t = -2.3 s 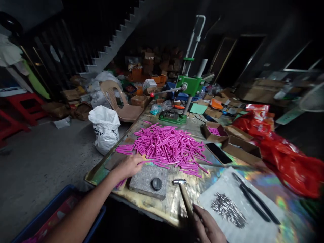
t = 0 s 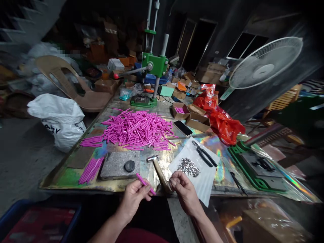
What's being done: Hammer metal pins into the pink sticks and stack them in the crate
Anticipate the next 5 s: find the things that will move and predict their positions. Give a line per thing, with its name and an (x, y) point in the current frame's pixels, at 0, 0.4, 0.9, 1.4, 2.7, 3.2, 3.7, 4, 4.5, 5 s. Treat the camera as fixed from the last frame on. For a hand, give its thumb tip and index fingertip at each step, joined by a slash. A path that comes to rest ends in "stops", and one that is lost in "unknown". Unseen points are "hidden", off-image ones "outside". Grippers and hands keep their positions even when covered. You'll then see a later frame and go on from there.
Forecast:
wooden-handled hammer: (159, 173) (159, 173) (159, 173) (159, 173) (159, 173) (158, 171) (158, 165) (153, 159) hidden hidden
pink stick: (146, 184) (140, 180) (141, 182) (141, 181) (119, 164) (128, 164) stops
small metal pin: (171, 180) (153, 191) (152, 194) hidden hidden hidden hidden hidden hidden hidden
left hand: (151, 185)/(150, 188) (146, 180)/(145, 181) (147, 183)/(146, 185) (146, 182)/(146, 185) (122, 164)/(123, 166) (127, 164)/(129, 169) (127, 164)/(129, 170) (126, 166)/(130, 169) (126, 165)/(129, 172) (127, 165)/(129, 172)
right hand: (172, 180)/(174, 180) (156, 191)/(158, 190) (155, 193)/(158, 192) (153, 190)/(156, 184) (156, 189)/(157, 193) (160, 178)/(160, 173) (159, 173)/(157, 165) (162, 180)/(156, 158) unknown

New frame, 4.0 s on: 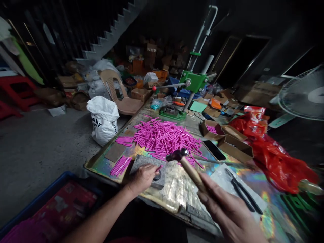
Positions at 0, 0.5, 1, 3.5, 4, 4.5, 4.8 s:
wooden-handled hammer: (193, 174) hidden hidden hidden (178, 188) stops
pink stick: hidden hidden hidden hidden (150, 149) (166, 184) (168, 190)
left hand: (155, 171)/(158, 176) (156, 170)/(157, 178) (157, 170)/(157, 178) (149, 154)/(151, 157) (147, 150)/(149, 152) (159, 181)/(161, 186) (169, 190)/(166, 184)

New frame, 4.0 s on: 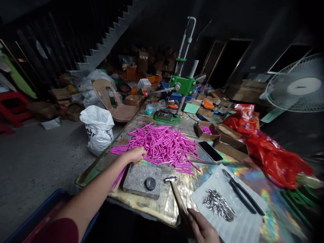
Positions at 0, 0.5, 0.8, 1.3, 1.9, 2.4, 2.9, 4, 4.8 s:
pink stick: (145, 157) (160, 195) (162, 201) (164, 202) (166, 204) (166, 207) (171, 213) (156, 196) (158, 199)
small metal pin: hidden hidden hidden hidden hidden hidden (196, 208) (168, 215) (168, 216)
left hand: (142, 159)/(143, 161) (153, 192)/(155, 198) (162, 202)/(160, 195) (170, 205)/(169, 207) (174, 207)/(170, 211) (173, 209)/(170, 213) (179, 218)/(176, 222) (161, 198)/(161, 201) (163, 200)/(163, 203)

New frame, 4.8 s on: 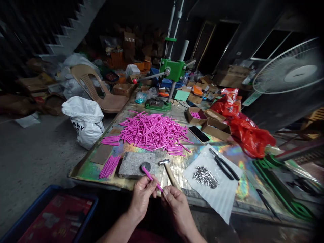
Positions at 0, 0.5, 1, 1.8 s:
pink stick: (153, 180) (147, 180) (134, 161) (138, 163)
left hand: (157, 180)/(157, 182) (152, 180)/(151, 182) (138, 162)/(138, 164) (140, 164)/(143, 166)
right hand: (164, 188)/(166, 199) (158, 189)/(161, 195) (172, 181)/(173, 187) (174, 182)/(173, 180)

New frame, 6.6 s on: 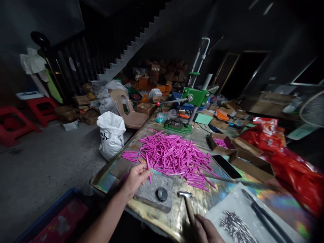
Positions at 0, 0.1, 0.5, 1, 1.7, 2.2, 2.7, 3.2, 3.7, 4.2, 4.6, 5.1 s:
pink stick: (149, 169) (156, 183) (172, 207) (183, 218) (180, 217) (181, 220) (182, 223) (182, 225) (187, 225) (189, 225) (185, 222) (176, 209)
small metal pin: hidden hidden hidden hidden hidden hidden hidden hidden (223, 227) (197, 229) (192, 233) (186, 233)
left hand: (152, 171)/(151, 173) (159, 183)/(157, 183) (179, 212)/(175, 215) (194, 231)/(191, 233) (190, 226)/(183, 228) unknown

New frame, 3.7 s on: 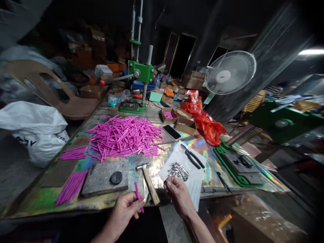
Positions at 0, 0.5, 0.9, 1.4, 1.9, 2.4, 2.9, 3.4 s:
pink stick: (139, 197) (140, 196) (135, 196) (125, 191) (126, 191) (127, 191) (128, 193) (112, 187)
small metal pin: (165, 182) (145, 196) (142, 201) (136, 205) (137, 205) (138, 205) hidden hidden
left hand: (146, 200)/(144, 204) (145, 198)/(142, 208) (141, 197)/(140, 204) (131, 191)/(131, 192) (132, 192)/(132, 194) (132, 192)/(132, 193) (133, 193)/(134, 196) (117, 186)/(118, 188)
right hand: (167, 180)/(169, 187) (146, 196)/(149, 204) (143, 198)/(147, 208) (139, 202)/(141, 213) (140, 202)/(141, 213) (139, 203)/(141, 213) (139, 201)/(141, 213) (138, 198)/(142, 207)

